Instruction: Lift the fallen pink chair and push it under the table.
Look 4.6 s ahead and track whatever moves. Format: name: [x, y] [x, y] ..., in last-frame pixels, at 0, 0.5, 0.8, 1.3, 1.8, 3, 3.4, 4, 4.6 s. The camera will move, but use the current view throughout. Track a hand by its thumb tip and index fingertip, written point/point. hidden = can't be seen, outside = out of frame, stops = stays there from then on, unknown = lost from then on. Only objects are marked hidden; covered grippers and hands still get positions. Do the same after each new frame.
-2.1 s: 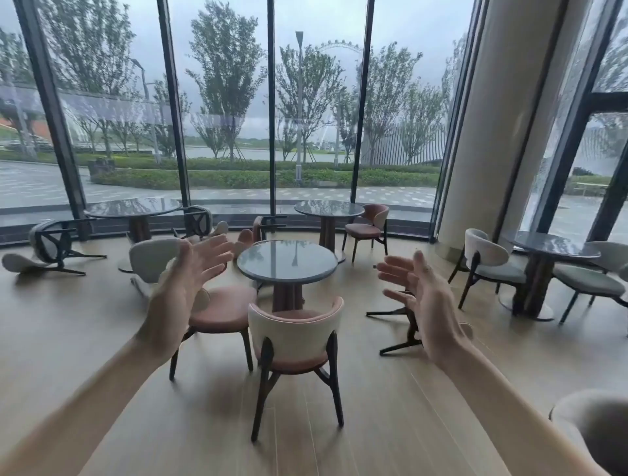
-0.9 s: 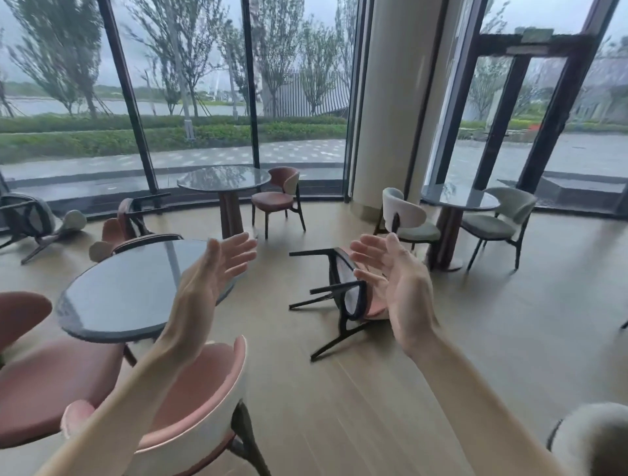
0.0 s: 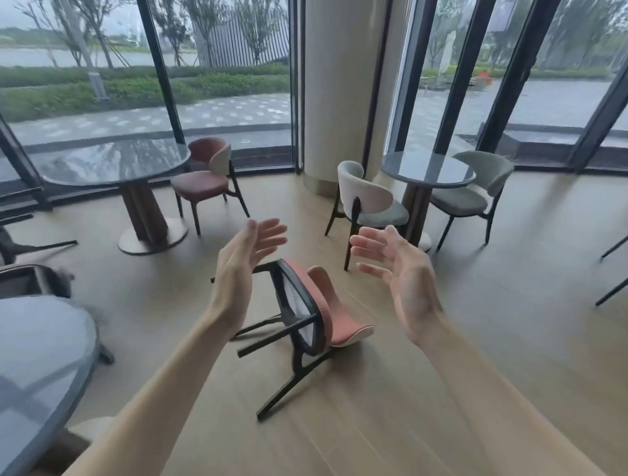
pink padded chair with black legs: [312, 309] [312, 309] [312, 309] [312, 309] [312, 309] [312, 309] [312, 309] [312, 309] [336, 316]
left hand: [250, 223]/[281, 224] [333, 154]/[338, 160] [313, 153]/[316, 156] [309, 126]/[303, 131] [358, 160]/[349, 165] [373, 260]/[370, 259] [360, 301]/[361, 299] [365, 318]/[366, 322] [355, 321]/[358, 327]
right hand: [388, 230]/[359, 235] [380, 154]/[363, 162] [347, 139]/[336, 146] [320, 124]/[312, 132] [346, 147]/[346, 153] [349, 237]/[353, 241] [347, 281]/[351, 283] [352, 304]/[351, 306] [344, 306]/[344, 307]

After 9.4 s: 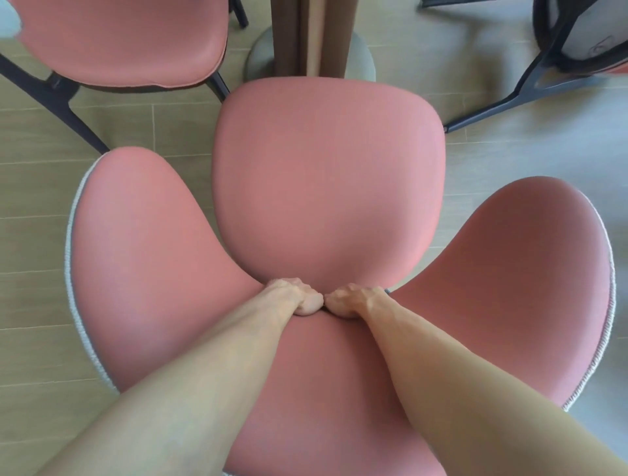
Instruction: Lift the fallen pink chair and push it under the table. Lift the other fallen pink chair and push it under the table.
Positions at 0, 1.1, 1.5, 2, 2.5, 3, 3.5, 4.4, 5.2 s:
pink padded chair with black legs: [329, 206] [326, 174] [297, 129] stops
left hand: [311, 296]/[305, 303] [320, 245]/[316, 256] [340, 147]/[343, 161] unknown
right hand: [328, 295]/[330, 300] [337, 245]/[339, 250] [363, 151]/[364, 167] unknown

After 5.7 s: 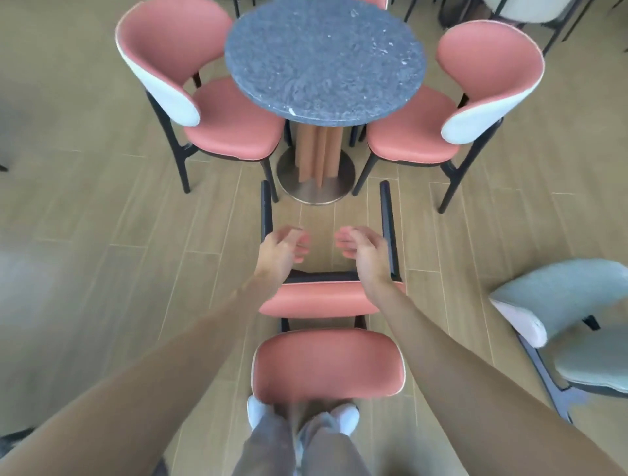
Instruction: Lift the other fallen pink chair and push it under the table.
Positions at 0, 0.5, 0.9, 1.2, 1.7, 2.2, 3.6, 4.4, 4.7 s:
pink padded chair with black legs: [329, 299] [329, 299] [329, 299] [329, 299] [329, 299] [329, 299] [338, 345] [345, 327] [339, 320]
left hand: [297, 236]/[307, 238] [294, 272]/[301, 280] [323, 294]/[325, 300] [342, 309]/[341, 316] [329, 344]/[328, 345] [346, 351]/[346, 350] [334, 353]/[328, 331] [343, 332]/[330, 324] [331, 335]/[329, 314]
right hand: [347, 231]/[338, 234] [309, 276]/[304, 281] [338, 301]/[333, 306] [361, 323]/[354, 321] [344, 370]/[338, 369] [354, 373]/[351, 372] [339, 376]/[338, 394] [339, 373]/[333, 385] [341, 364]/[332, 386]

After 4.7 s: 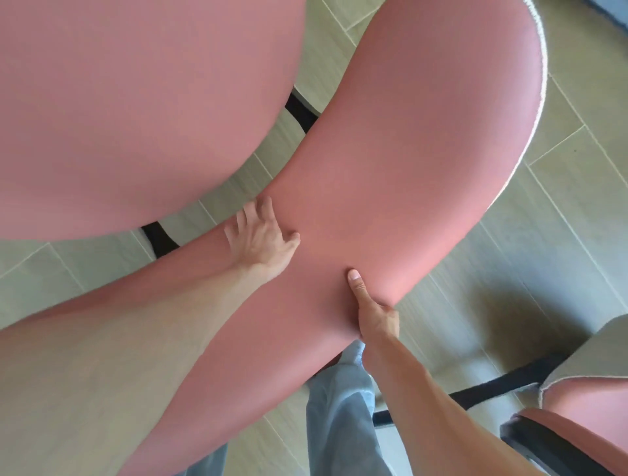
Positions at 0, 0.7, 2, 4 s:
pink padded chair with black legs: [285, 191] outside hidden outside
left hand: [296, 230]/[264, 195] [245, 346]/[207, 249] [210, 433]/[174, 264] [22, 89]/[51, 137]
right hand: [351, 269]/[361, 303] [263, 281]/[293, 324] [360, 326]/[539, 209] [103, 108]/[163, 127]

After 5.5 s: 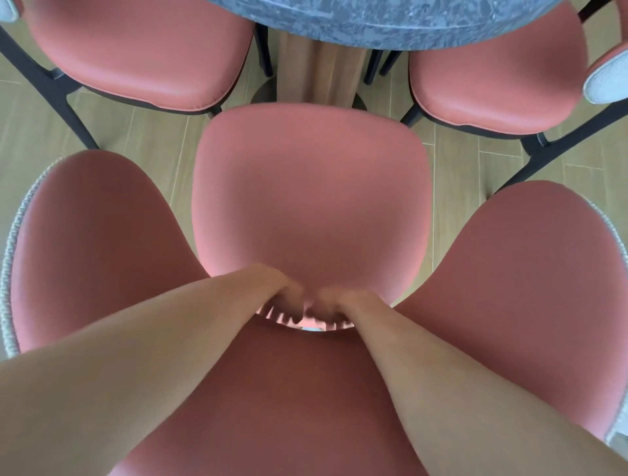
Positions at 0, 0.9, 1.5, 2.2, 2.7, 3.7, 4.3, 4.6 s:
pink padded chair with black legs: [312, 231] [312, 231] [312, 231] [328, 250] [334, 260] [357, 229] [485, 385] hidden
left hand: [291, 318]/[282, 327] [385, 472]/[411, 435] [315, 470]/[269, 460] [277, 448]/[264, 402] [292, 457]/[275, 425] [298, 380]/[274, 361] [255, 461]/[225, 396] unknown
right hand: [309, 313]/[314, 321] [408, 426]/[364, 410] [428, 475]/[411, 459] [401, 452]/[406, 411] [411, 470]/[412, 416] [417, 404]/[409, 370] outside/[575, 474] unknown

